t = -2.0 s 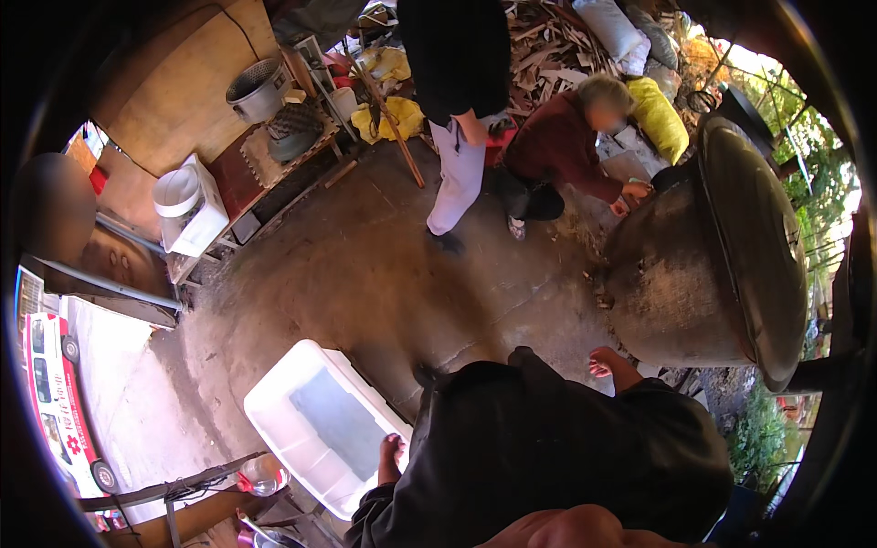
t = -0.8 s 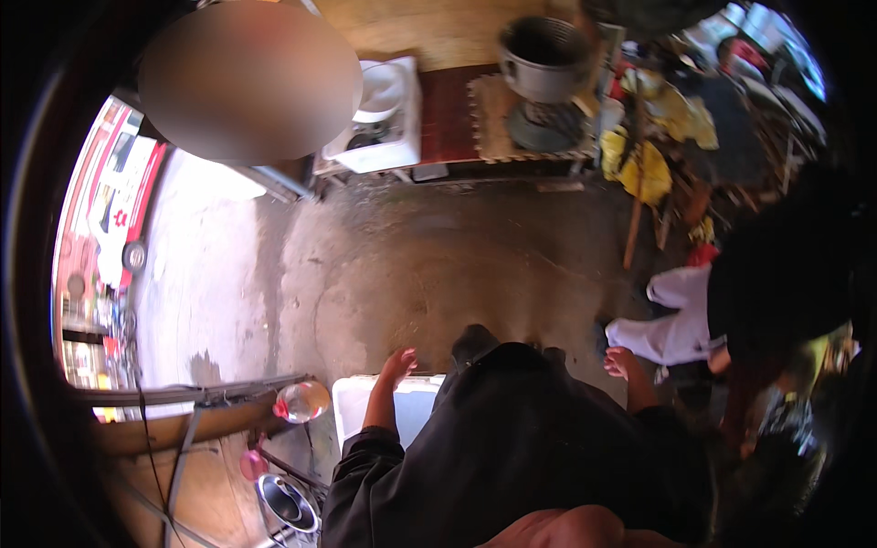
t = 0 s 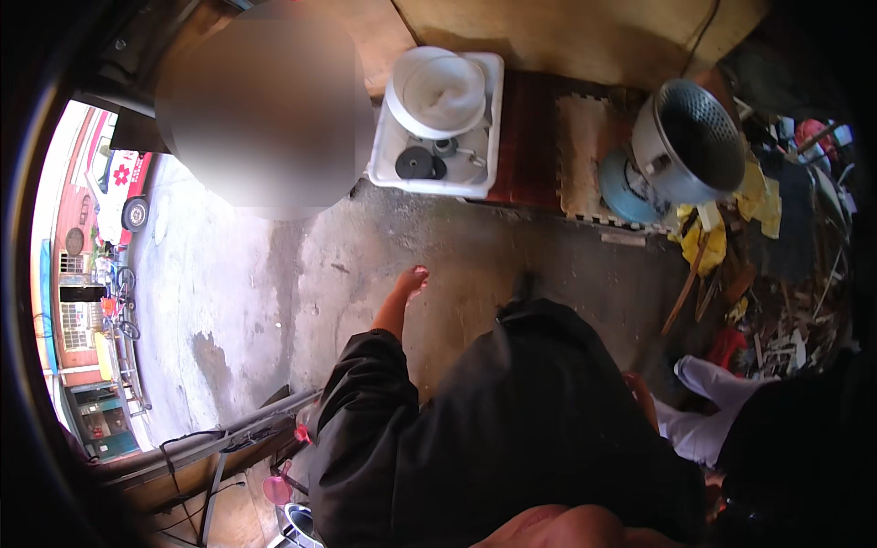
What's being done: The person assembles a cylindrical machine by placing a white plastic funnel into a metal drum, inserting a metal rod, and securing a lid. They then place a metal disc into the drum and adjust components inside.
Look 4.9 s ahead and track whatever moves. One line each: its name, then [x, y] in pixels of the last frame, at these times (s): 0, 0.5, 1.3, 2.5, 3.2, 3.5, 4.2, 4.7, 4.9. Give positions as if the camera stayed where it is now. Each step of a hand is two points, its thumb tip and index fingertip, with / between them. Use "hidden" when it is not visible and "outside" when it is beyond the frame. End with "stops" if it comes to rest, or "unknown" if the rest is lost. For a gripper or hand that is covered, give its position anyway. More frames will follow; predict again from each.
white mesh filter cone with wire rim: [440, 90] [440, 90] [442, 79] [597, 155] [639, 336] [629, 358] [616, 374] [620, 346] [606, 323]
left hand: [428, 273]/[428, 270] [426, 166]/[422, 159] [425, 96]/[410, 78] [560, 119]/[562, 128] [621, 262]/[618, 265] [611, 287]/[603, 272] [640, 286]/[647, 281] [679, 290]/[673, 287] [683, 292]/[682, 296]
right hand: [618, 378]/[617, 380] [614, 301]/[612, 298] [492, 101]/[509, 95] [640, 222]/[650, 224] [610, 374]/[616, 395] [609, 394]/[620, 418] [604, 423]/[608, 447] [603, 397]/[615, 424] [603, 374]/[615, 399]

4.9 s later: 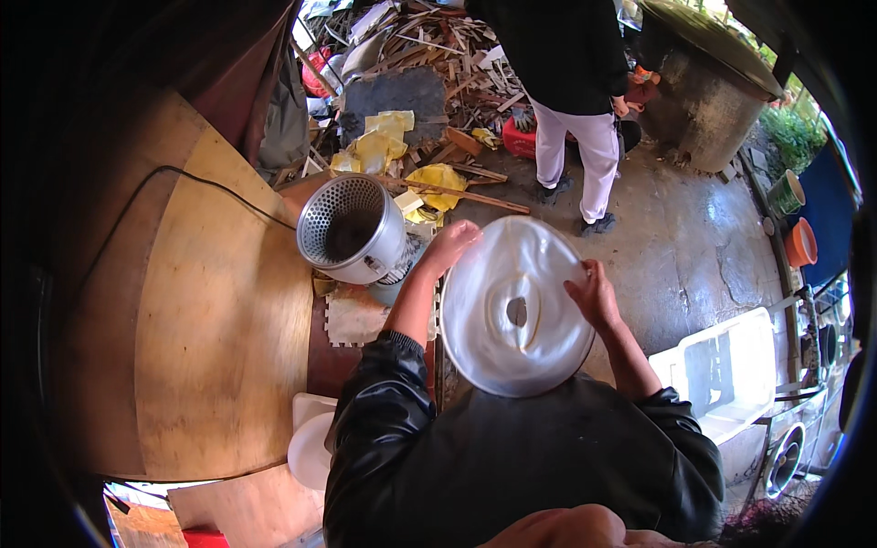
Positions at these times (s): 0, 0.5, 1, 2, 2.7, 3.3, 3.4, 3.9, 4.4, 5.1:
white mesh filter cone with wire rim: [517, 307] [524, 306] [536, 233] [539, 262] [532, 317] [537, 333] [539, 333] [537, 343] [531, 337] [529, 342]
left hand: [477, 231]/[481, 229] [493, 223]/[494, 211] [492, 234]/[496, 216] [487, 236]/[499, 217] [504, 245]/[503, 243] [498, 266]/[502, 269] [502, 266]/[506, 268] [503, 273]/[491, 247] [520, 243]/[522, 234] [512, 253]/[512, 256]
right hand: [566, 286]/[586, 264] [570, 257]/[566, 260] [556, 278]/[565, 262] [604, 218]/[623, 186] [534, 223]/[532, 221] [519, 258]/[528, 253] [523, 257]/[531, 253] [520, 270]/[528, 267] [533, 253]/[534, 247] [532, 262]/[535, 265]

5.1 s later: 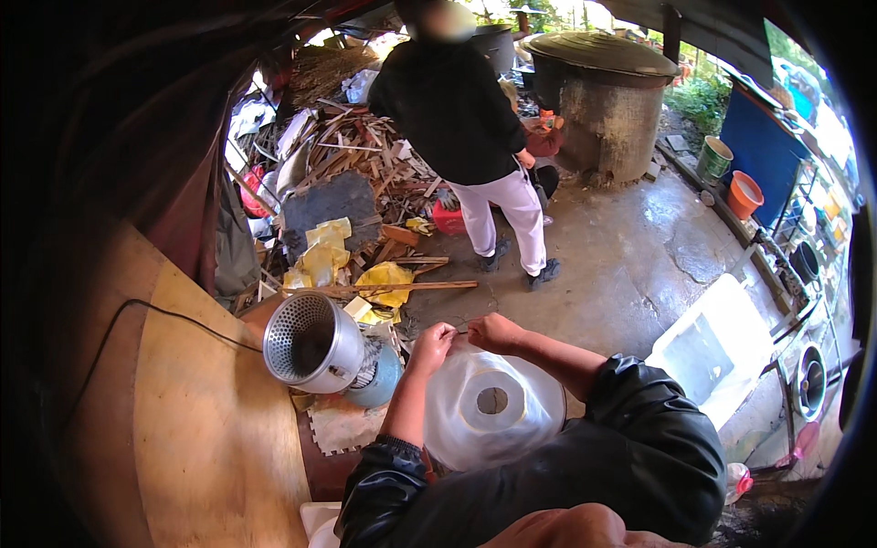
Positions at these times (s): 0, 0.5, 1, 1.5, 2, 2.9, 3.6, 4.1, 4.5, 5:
white mesh filter cone with wire rim: [493, 404] [492, 401] [489, 396] [485, 398] [482, 392] [489, 380] [497, 383] [497, 382] [495, 383] [489, 386]
left hand: [453, 332]/[455, 334] [451, 333]/[455, 330] [448, 335]/[455, 329] [439, 335]/[449, 331] [435, 324]/[443, 319] [447, 316]/[454, 325] [458, 320]/[466, 316] [460, 317]/[467, 316] [464, 320]/[465, 321] [451, 325]/[463, 320]
right hand: [473, 334]/[477, 336] [473, 333]/[469, 330] [491, 324]/[491, 330] [483, 330]/[480, 329] [487, 323]/[485, 319] [456, 309]/[460, 309] [474, 312]/[472, 310] [481, 305]/[476, 303] [473, 314]/[476, 310] [477, 311]/[475, 306]

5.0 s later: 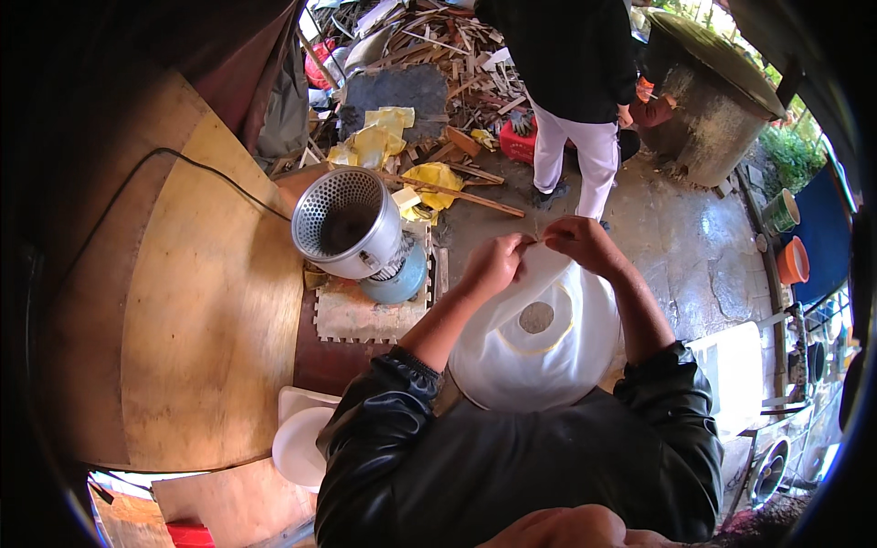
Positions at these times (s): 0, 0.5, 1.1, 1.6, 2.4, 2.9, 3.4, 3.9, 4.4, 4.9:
white mesh filter cone with wire rim: [534, 326] [535, 324] [533, 323] [535, 324] [533, 331] [528, 330] [529, 329] [525, 327] [521, 334] [505, 334]
left hand: [520, 249]/[532, 248] [518, 245]/[523, 245] [513, 245]/[519, 243] [523, 244]/[525, 250] [516, 249]/[518, 209] [509, 239]/[498, 210] [518, 205]/[539, 216] [522, 242]/[536, 241] [518, 249]/[516, 250] [482, 253]/[481, 253]
right hand: [550, 244]/[549, 238] [555, 239]/[554, 235] [552, 236]/[551, 231] [547, 241]/[545, 238] [530, 252]/[533, 251] [527, 252]/[532, 246] [545, 245]/[542, 239] [560, 255]/[553, 252] [543, 262]/[546, 263] [572, 330]/[562, 334]

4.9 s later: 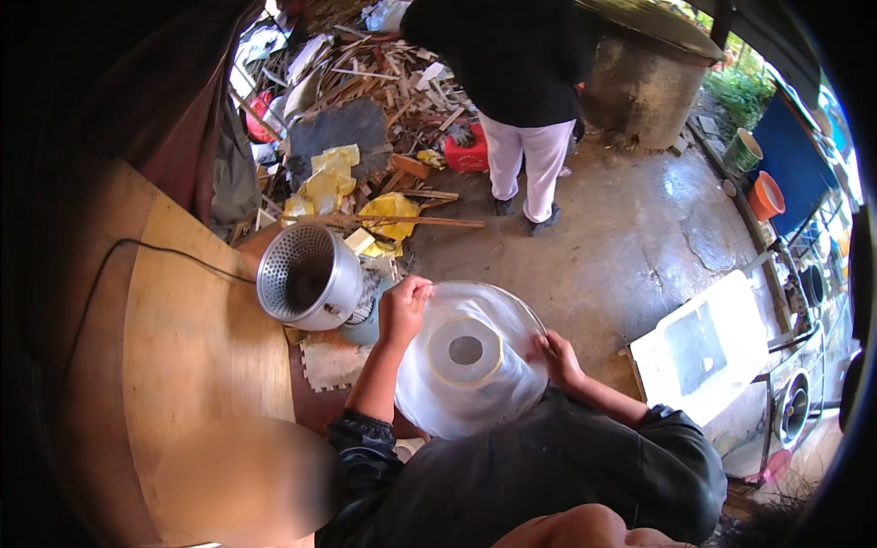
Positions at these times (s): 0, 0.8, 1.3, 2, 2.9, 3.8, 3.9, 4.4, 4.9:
white mesh filter cone with wire rim: [470, 358] [442, 361] [408, 347] [317, 281] [303, 277] stops
left hand: [428, 286]/[427, 286] [384, 309]/[389, 305] [346, 354]/[343, 345] [281, 299]/[270, 287] [265, 295]/[260, 288] [272, 299]/[265, 284] stops
right hand: [539, 338]/[531, 343] [457, 289]/[454, 285] [418, 278]/[412, 276] [327, 220]/[325, 220] [289, 234]/[289, 234] [298, 233]/[298, 234] [298, 235]/[297, 235] [299, 232]/[292, 236] [303, 238]/[284, 242]

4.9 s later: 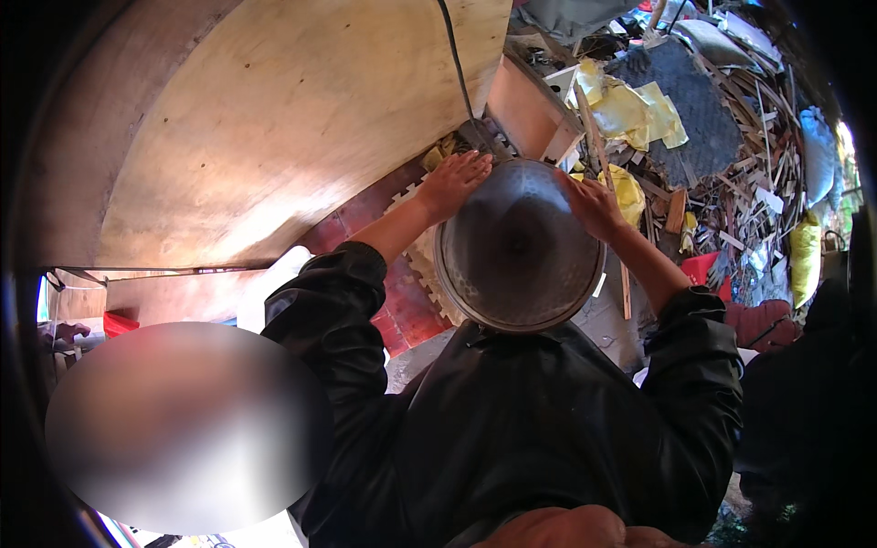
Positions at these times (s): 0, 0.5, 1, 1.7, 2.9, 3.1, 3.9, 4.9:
left hand: [468, 184]/[488, 167] [469, 187]/[489, 166] [470, 188]/[488, 169] [500, 191]/[500, 166] [496, 192]/[507, 168] [484, 194]/[493, 168] [464, 310]/[469, 302] [465, 311]/[469, 309]
right hand: [573, 201]/[558, 172] [565, 192]/[554, 169] [561, 195]/[550, 175] [537, 183]/[533, 168] [585, 198]/[590, 190] [579, 187]/[581, 178] [498, 327]/[502, 320] [475, 269]/[480, 269]

